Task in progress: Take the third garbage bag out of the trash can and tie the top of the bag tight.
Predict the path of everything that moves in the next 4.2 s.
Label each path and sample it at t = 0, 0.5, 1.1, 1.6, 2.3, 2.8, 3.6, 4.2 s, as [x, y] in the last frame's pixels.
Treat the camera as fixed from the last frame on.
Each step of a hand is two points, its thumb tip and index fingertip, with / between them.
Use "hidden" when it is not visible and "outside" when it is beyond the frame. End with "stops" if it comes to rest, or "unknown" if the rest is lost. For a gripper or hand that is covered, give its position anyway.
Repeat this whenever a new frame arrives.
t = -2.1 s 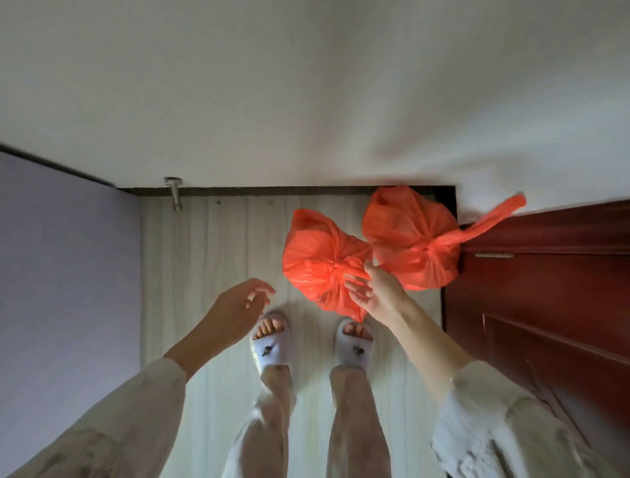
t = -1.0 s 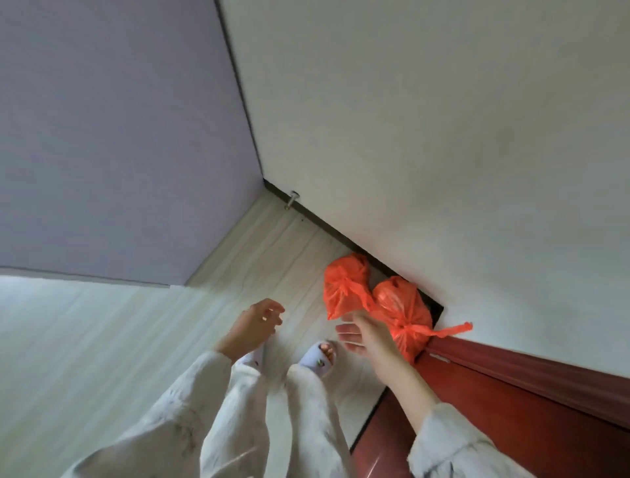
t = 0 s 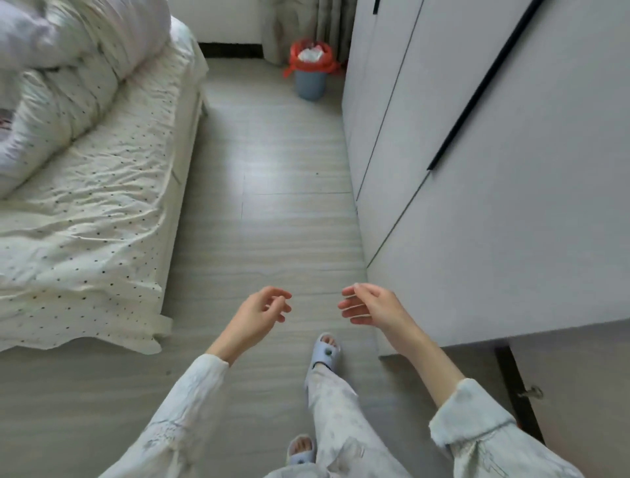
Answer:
orange garbage bag with loop handles: [312, 57] [312, 57] [312, 57] [312, 57] [312, 57] [312, 57] [310, 53] [311, 19]
left hand: [281, 298]/[291, 299] [249, 113]/[258, 115] outside outside [279, 9]/[282, 9] [284, 53]/[285, 54] [282, 54]/[284, 53] [297, 15]/[299, 13]
right hand: [354, 285]/[341, 295] [310, 92]/[300, 102] outside outside [322, 5]/[320, 12] [339, 55]/[340, 64] [337, 53]/[336, 50] [330, 21]/[328, 22]

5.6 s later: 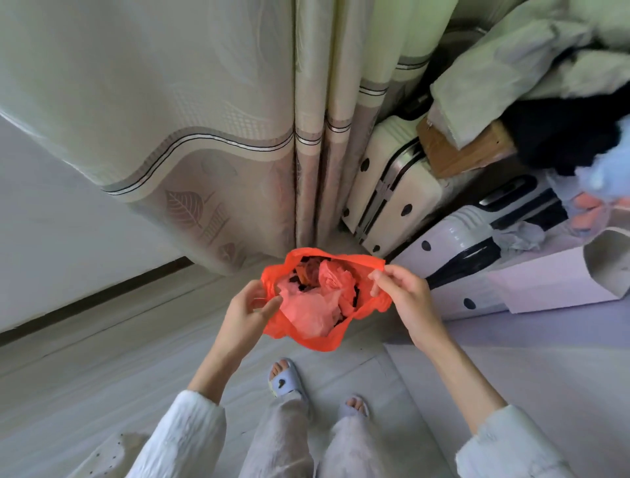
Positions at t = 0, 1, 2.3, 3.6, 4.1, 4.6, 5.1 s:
orange garbage bag with loop handles: [318, 299] outside [316, 442] [308, 425] [310, 423] [310, 431] [308, 432]
left hand: [278, 296]/[282, 295] [304, 434]/[302, 432] [292, 386]/[283, 388] [285, 384]/[279, 384] [293, 395]/[300, 392] [278, 389]/[285, 401] [288, 391]/[287, 395]
right hand: [374, 272]/[368, 283] [367, 427]/[365, 426] [348, 415]/[361, 408] [353, 382]/[343, 383] [334, 392]/[331, 394] [351, 388]/[344, 404] [335, 390]/[341, 401]

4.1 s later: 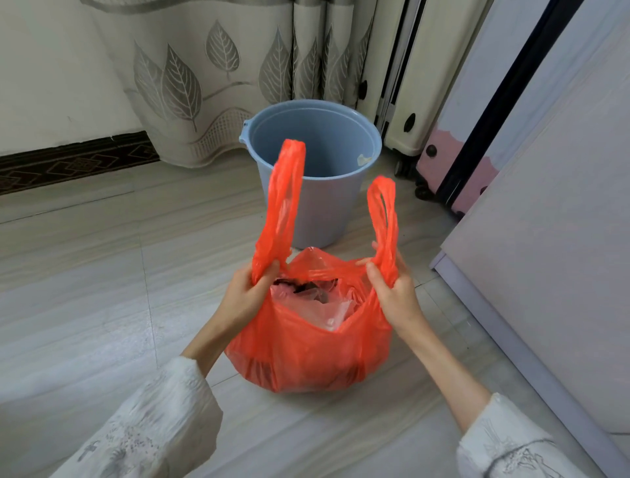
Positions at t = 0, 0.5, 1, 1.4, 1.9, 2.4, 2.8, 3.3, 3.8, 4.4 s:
orange garbage bag with loop handles: [310, 325] [312, 330] [307, 354] [309, 362] [307, 361] [309, 367] [307, 374] [303, 376] [300, 372] [299, 371]
left hand: [276, 260]/[290, 263] [242, 236]/[254, 257] [265, 273]/[263, 271] [257, 267]/[263, 284] [254, 264]/[272, 271] [283, 275]/[284, 297] [305, 296]/[296, 320] [305, 307]/[298, 321] [300, 286]/[317, 314] [279, 251]/[290, 262]
right hand: [364, 264]/[357, 265] [401, 246]/[390, 268] [363, 269]/[380, 282] [385, 264]/[371, 299] [356, 274]/[358, 293] [351, 288]/[350, 310] [317, 295]/[337, 308] [350, 263]/[350, 302] [332, 291]/[327, 283] [330, 275]/[323, 278]

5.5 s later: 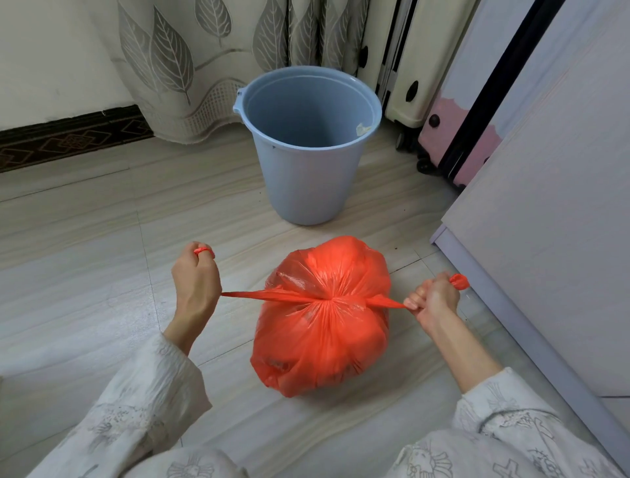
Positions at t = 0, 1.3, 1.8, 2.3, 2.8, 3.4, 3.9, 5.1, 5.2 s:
orange garbage bag with loop handles: [323, 315] [318, 328] [330, 335] [321, 339] [319, 345] [316, 336] [319, 339] [316, 347] [319, 347]
left hand: [201, 251]/[217, 256] [284, 238]/[283, 271] [274, 242]/[281, 269] [299, 222]/[313, 233] [312, 302]/[307, 270] [322, 329]/[302, 344] [320, 308]/[325, 303] [331, 297]/[331, 306] [329, 296]/[334, 300]
right hand: [438, 274]/[435, 286] [389, 274]/[392, 278] [352, 265]/[352, 276] [308, 295]/[303, 297] [318, 269]/[317, 288] [340, 269]/[332, 287] [341, 274]/[335, 289] [338, 292]/[337, 286] [345, 294]/[344, 292]

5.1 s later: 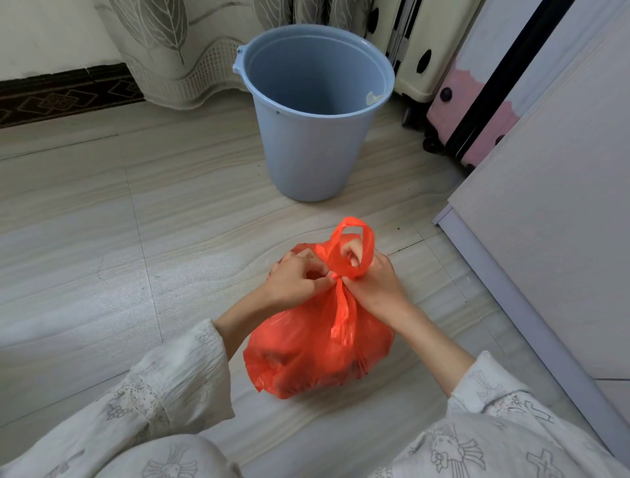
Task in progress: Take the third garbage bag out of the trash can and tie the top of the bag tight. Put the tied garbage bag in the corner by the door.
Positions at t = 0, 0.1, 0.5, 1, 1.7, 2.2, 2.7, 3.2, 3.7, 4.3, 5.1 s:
orange garbage bag with loop handles: [319, 325] [321, 325] [320, 324] [323, 322] [341, 315] [367, 226] hidden hidden hidden hidden hidden
left hand: [335, 276]/[334, 284] [333, 274]/[338, 279] [335, 272]/[332, 281] [336, 266]/[326, 269] [337, 283]/[331, 292] [343, 241]/[328, 262] unknown
right hand: [342, 271]/[342, 264] [349, 272]/[348, 271] [337, 272]/[334, 262] [337, 266]/[342, 261] [374, 254]/[379, 256] [448, 220]/[433, 215] unknown

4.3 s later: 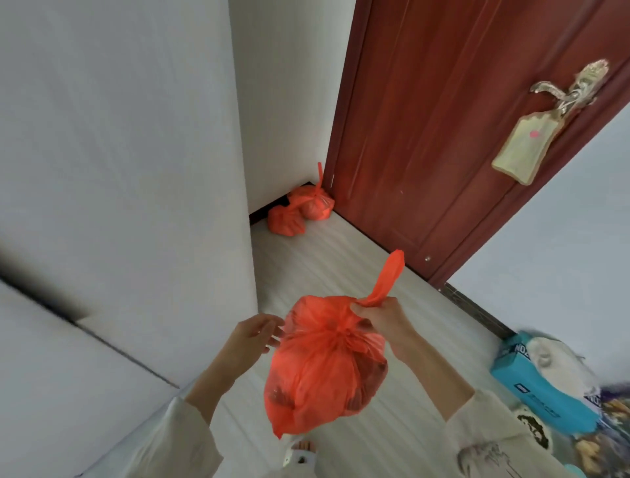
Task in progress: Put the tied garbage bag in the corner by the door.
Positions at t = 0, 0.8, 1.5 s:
orange garbage bag with loop handles: [324, 361] [325, 186] [259, 198]
left hand: [270, 324]/[287, 328] [304, 180]/[313, 179] [252, 197]/[256, 196]
right hand: [349, 309]/[349, 308] [326, 169]/[324, 172] [264, 193]/[268, 198]

